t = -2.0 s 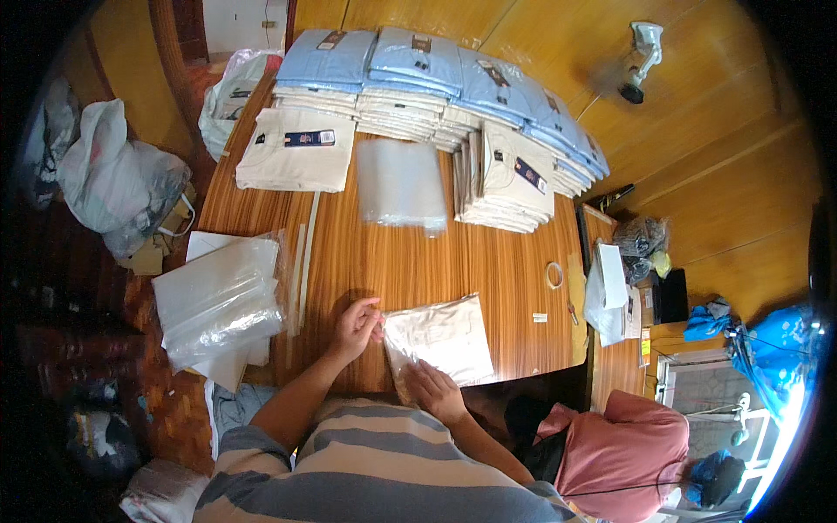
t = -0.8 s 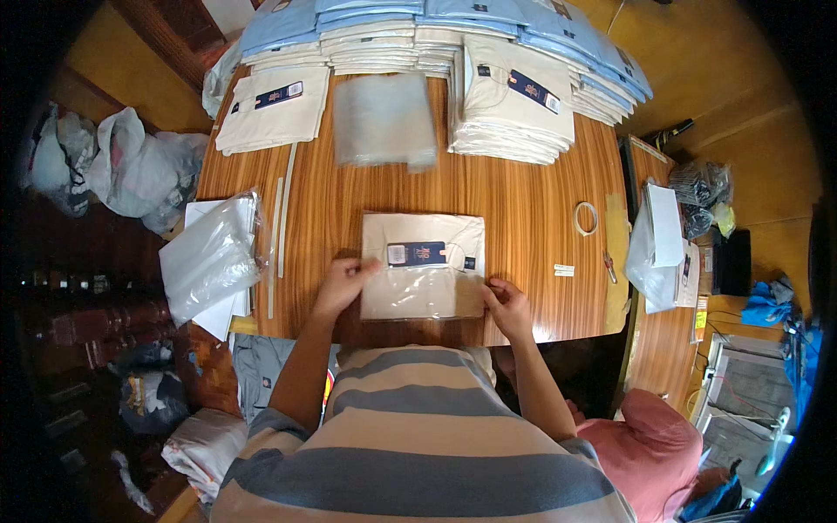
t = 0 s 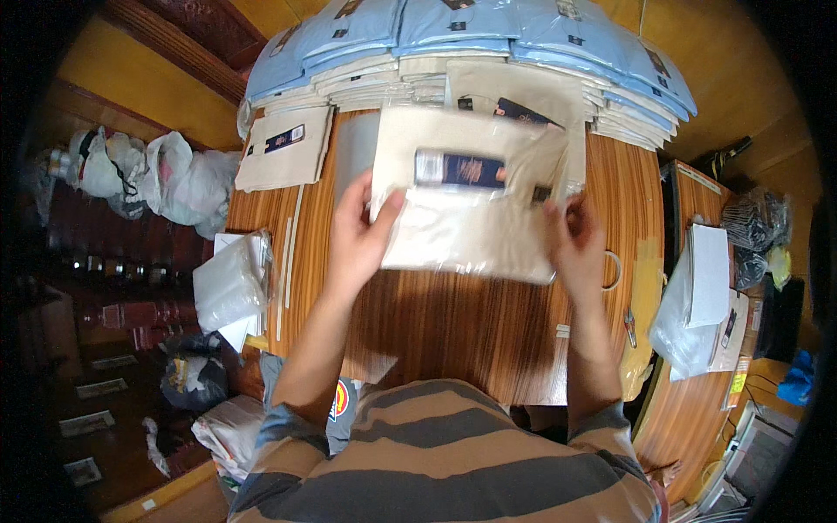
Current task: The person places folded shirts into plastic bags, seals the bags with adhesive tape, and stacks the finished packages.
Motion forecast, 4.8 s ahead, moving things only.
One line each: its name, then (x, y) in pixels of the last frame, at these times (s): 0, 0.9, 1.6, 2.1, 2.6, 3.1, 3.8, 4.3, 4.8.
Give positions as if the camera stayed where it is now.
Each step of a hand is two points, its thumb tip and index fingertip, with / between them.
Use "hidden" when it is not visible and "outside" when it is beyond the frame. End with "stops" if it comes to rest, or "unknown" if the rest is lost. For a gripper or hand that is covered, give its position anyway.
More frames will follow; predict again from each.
cream folded shirt in clear bag: (468, 194) (518, 116) stops
cream folded shirt with navy tag: (284, 145) (284, 145) (284, 145) (284, 145) (282, 148) (277, 149) (362, 281) (377, 318) (382, 317)
left hand: (400, 195)/(388, 174) (474, 120)/(453, 89) (449, 323)/(453, 288) (393, 351)/(394, 336) (343, 237)/(357, 231) (330, 172)/(349, 154) (330, 274)/(354, 257) (352, 307)/(352, 287) (350, 302)/(350, 282)
right hand: (549, 204)/(554, 210) (536, 174)/(577, 117) (539, 217)/(574, 180) (419, 310)/(420, 299) (337, 141)/(348, 141) (331, 135)/(344, 129) (450, 295)/(459, 284) (424, 317)/(422, 295) (419, 314)/(409, 288)

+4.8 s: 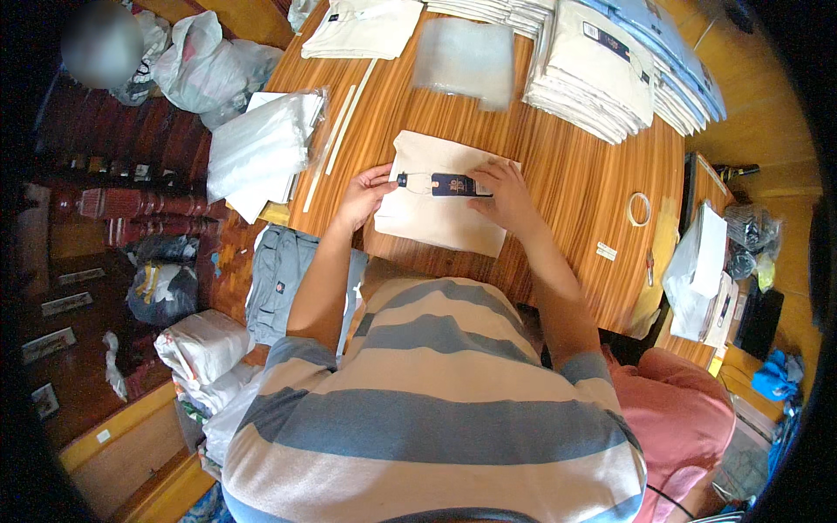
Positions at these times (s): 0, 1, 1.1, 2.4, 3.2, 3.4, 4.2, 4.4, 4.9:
clear plastic bag: hidden hidden hidden (510, 20) (476, 88) (463, 102) (469, 117) (460, 84) (444, 84)
left hand: (396, 184)/(396, 167) (404, 273)/(406, 265) (394, 274)/(394, 266) (431, 97)/(470, 116) (394, 68)/(430, 81) (407, 100)/(448, 111) (423, 110)/(431, 111) (425, 76)/(431, 81) (408, 103)/(412, 105)
right hand: (474, 204)/(471, 175) (469, 140)/(468, 132) (470, 141)/(468, 134) (536, 16)/(533, 19) (531, 87)/(560, 62) (505, 105)/(531, 79) (503, 126)/(508, 125) (514, 84)/(518, 82) (495, 124)/(495, 121)

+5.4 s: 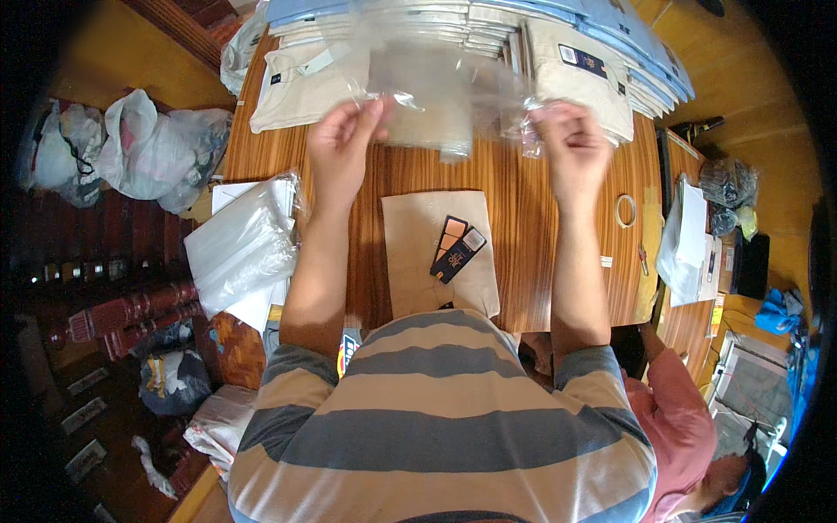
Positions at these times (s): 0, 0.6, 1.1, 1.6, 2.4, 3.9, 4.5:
cream folded shirt with navy tag: (441, 255) (441, 255) (441, 255) (441, 255) (441, 255) (441, 255) (431, 225)
clear plastic bag: (445, 78) (427, 133) (416, 139) (425, 135) (426, 135) (442, 216) (428, 220)
left hand: (380, 106)/(385, 102) (393, 189)/(388, 187) (386, 195)/(382, 192) (391, 205)/(387, 201) (395, 208)/(389, 199) (395, 289)/(394, 283) (464, 289)/(463, 269)
right hand: (539, 120)/(547, 112) (481, 192)/(490, 186) (478, 190)/(481, 180) (490, 193)/(489, 189) (492, 185)/(486, 196) (496, 286)/(500, 280) (515, 271)/(515, 265)

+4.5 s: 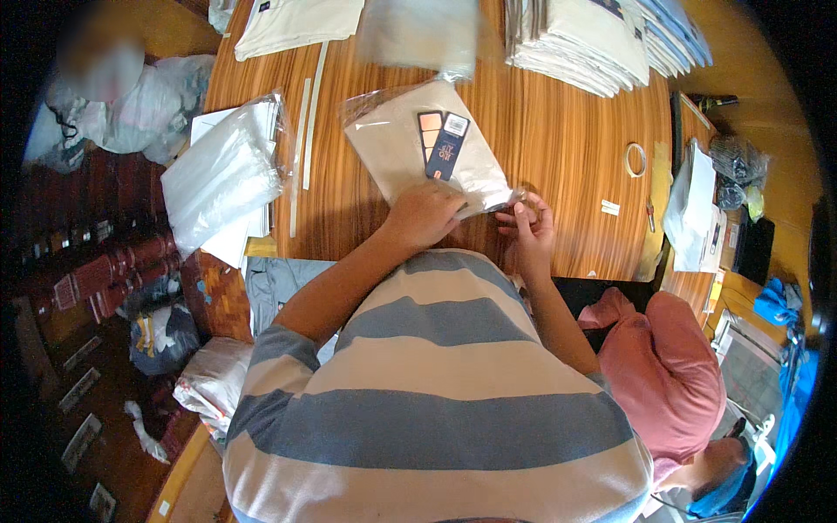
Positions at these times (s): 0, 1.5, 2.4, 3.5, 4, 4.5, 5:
cream folded shirt with navy tag: (425, 150) (433, 190) (451, 142) (435, 133) (443, 137) stops
clear plastic bag: (422, 148) (436, 193) (465, 148) (439, 140) (447, 147) stops
left hand: (460, 222)/(459, 200) (439, 269)/(459, 251) (466, 165)/(446, 130) (500, 197)/(515, 179) (500, 205)/(521, 194) (513, 200)/(529, 186) (498, 219)/(525, 201)
right hand: (516, 207)/(516, 201) (473, 238)/(465, 247) (462, 233)/(455, 237) (530, 208)/(527, 200) (537, 246)/(535, 238) (502, 235)/(504, 218) (510, 260)/(507, 251)

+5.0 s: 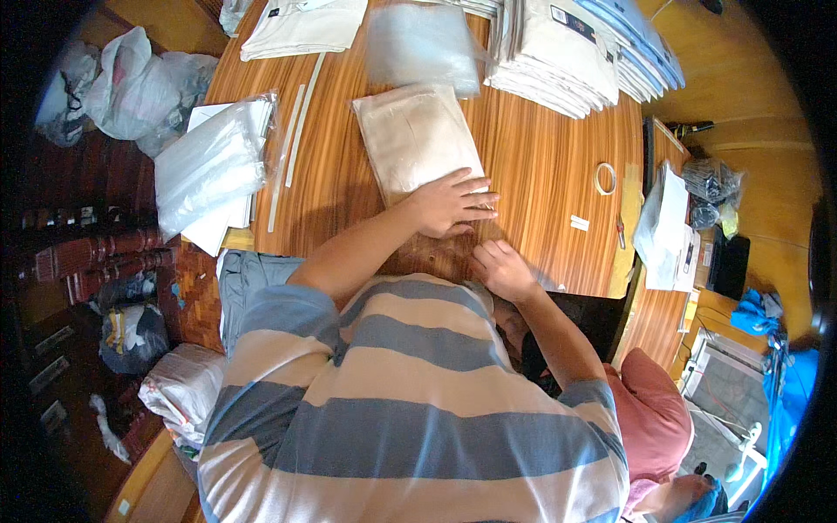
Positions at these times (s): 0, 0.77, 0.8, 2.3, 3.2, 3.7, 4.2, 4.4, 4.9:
cream folded shirt with navy tag: (420, 145) (422, 145) (421, 145) (420, 144) (411, 162) (409, 165) (409, 169) stops
clear plastic bag: (424, 156) (424, 158) (423, 158) (422, 159) (414, 177) (411, 176) (411, 180) stops
left hand: (469, 229)/(494, 212) (476, 227)/(498, 212) (476, 227)/(498, 212) (474, 236)/(500, 212) (464, 267)/(483, 244) (461, 269)/(481, 253) (461, 268)/(482, 250) (462, 270)/(482, 250) (461, 269)/(470, 249)
right hand: (479, 268)/(476, 259) (461, 272)/(460, 263) (462, 273)/(461, 264) (435, 294)/(425, 279) (488, 280)/(484, 269) (484, 280)/(482, 266) (486, 282)/(486, 273) (488, 277)/(486, 263) (477, 267)/(477, 270)

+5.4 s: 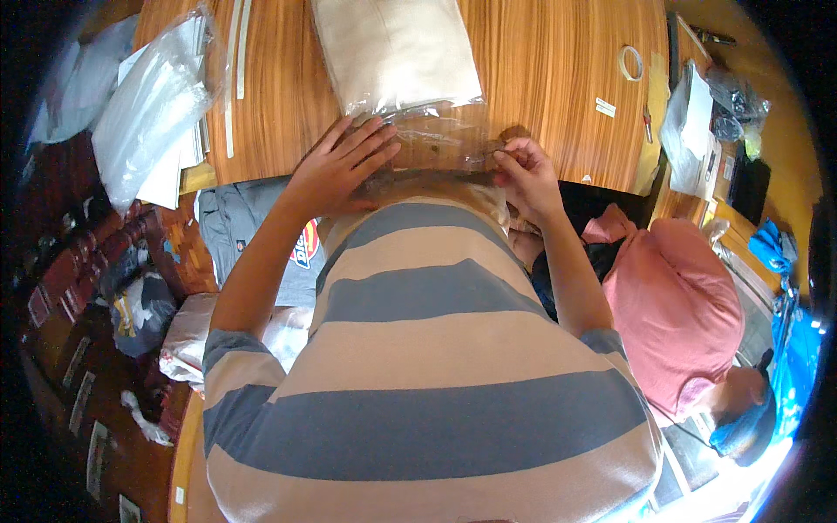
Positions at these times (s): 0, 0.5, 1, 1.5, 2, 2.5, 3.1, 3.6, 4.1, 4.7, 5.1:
cream folded shirt with navy tag: (398, 43) (398, 49) (394, 51) (392, 37) (388, 35) (386, 37) (389, 34) (388, 27) (383, 18) (384, 15) (379, 56)
clear plastic bag: (403, 63) (404, 69) (394, 51) (392, 37) (388, 35) (386, 37) (389, 34) (388, 27) (383, 18) (384, 15) (379, 56)
left hand: (376, 188)/(395, 150) (378, 182)/(387, 161) (351, 95)/(354, 98) (347, 60)/(359, 75) (343, 68)/(341, 72) (337, 62)/(338, 74) (334, 57)/(331, 65) (391, 66)/(392, 31) (397, 68)/(396, 27) (402, 60)/(400, 22) (343, 73)/(349, 24)
right hand: (500, 150)/(500, 157) (501, 169)/(503, 156) (488, 72)/(493, 67) (468, 41)/(458, 52) (473, 33)/(467, 49) (469, 23)/(465, 44) (472, 25)/(467, 45) (460, 20)/(458, 37) (401, 45)/outside (416, 41)/(425, 0) (433, 101)/(442, 69)

